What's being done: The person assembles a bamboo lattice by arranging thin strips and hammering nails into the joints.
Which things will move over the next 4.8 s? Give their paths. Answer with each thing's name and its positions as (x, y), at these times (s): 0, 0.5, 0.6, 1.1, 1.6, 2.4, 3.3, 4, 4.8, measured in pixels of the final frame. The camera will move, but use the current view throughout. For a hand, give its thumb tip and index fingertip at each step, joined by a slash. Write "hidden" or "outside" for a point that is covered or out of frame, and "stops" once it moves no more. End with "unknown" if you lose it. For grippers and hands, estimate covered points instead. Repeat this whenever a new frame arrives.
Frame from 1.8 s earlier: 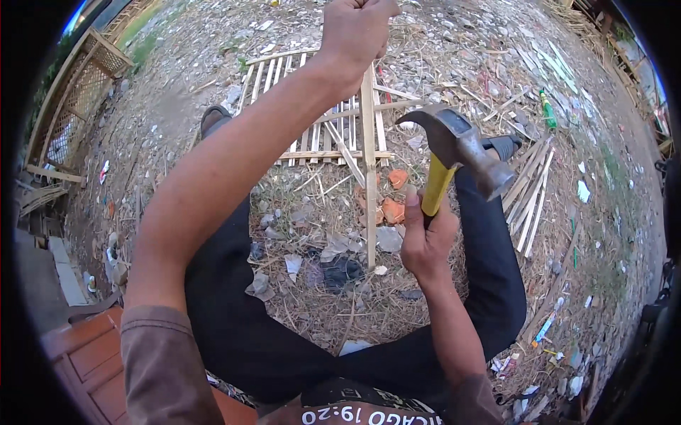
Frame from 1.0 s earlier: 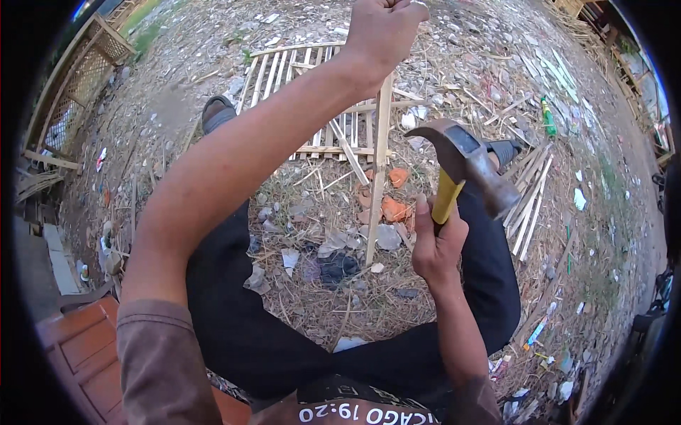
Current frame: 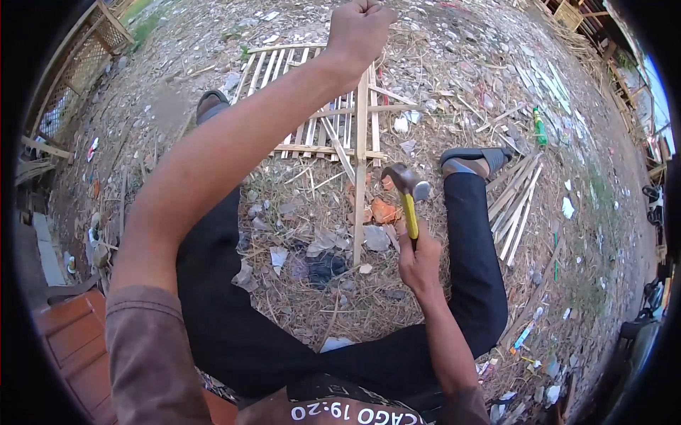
yellow-handled claw hammer: (409, 206) (399, 189) (429, 183) (446, 176) (429, 181) (372, 194) (399, 203) (386, 230) (416, 233)
long bamboo strip: (361, 154) (362, 157) (369, 158) (368, 155) (357, 154) (354, 136) (340, 151) (348, 146) (424, 154)
left hand: (391, 17)/(382, 24) (396, 17)/(387, 25) (404, 15)/(396, 22) (401, 17)/(396, 23) (379, 15)/(373, 21) (372, 16)/(368, 24) (341, 13)/(338, 19) outside (352, 171)/(337, 172)
right hand: (403, 230)/(407, 230) (392, 215)/(397, 215) (398, 206)/(403, 205) (412, 192)/(409, 199) (400, 199)/(401, 205) (372, 214)/(376, 210) (391, 223)/(394, 213) (366, 260)/(367, 262) (394, 252)/(399, 261)

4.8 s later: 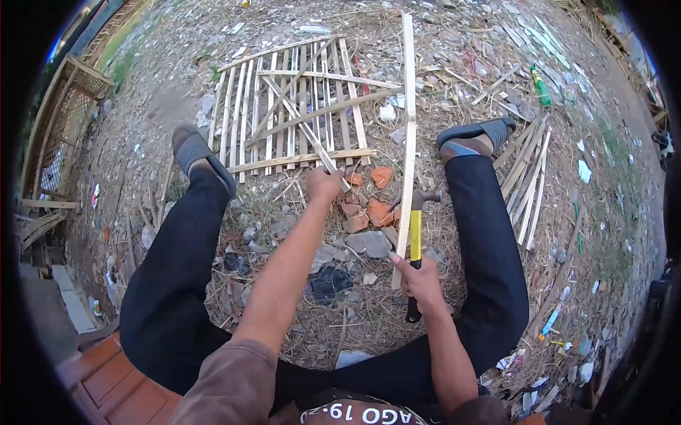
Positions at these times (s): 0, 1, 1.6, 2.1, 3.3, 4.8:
yellow-handled claw hammer: (416, 234) (425, 234) (439, 188) (428, 181) (373, 278) (393, 259)
long bamboo strip: (411, 143) (430, 144) (422, 127) (397, 120) (366, 223) (358, 220)
star-shaped bamboo frame: (310, 108) (299, 162) (314, 219) (316, 220) stops
left hand: (343, 172)/(328, 176) (337, 269)/(335, 264) (335, 324)/(333, 319) (351, 321)/(346, 321) (342, 310)/(338, 303) (354, 321)/(352, 321)
right hand: (394, 258)/(402, 267) (399, 257)/(407, 266) (419, 203)/(427, 215) (410, 195)/(416, 204) (353, 297)/(360, 304) (388, 282)/(396, 279)

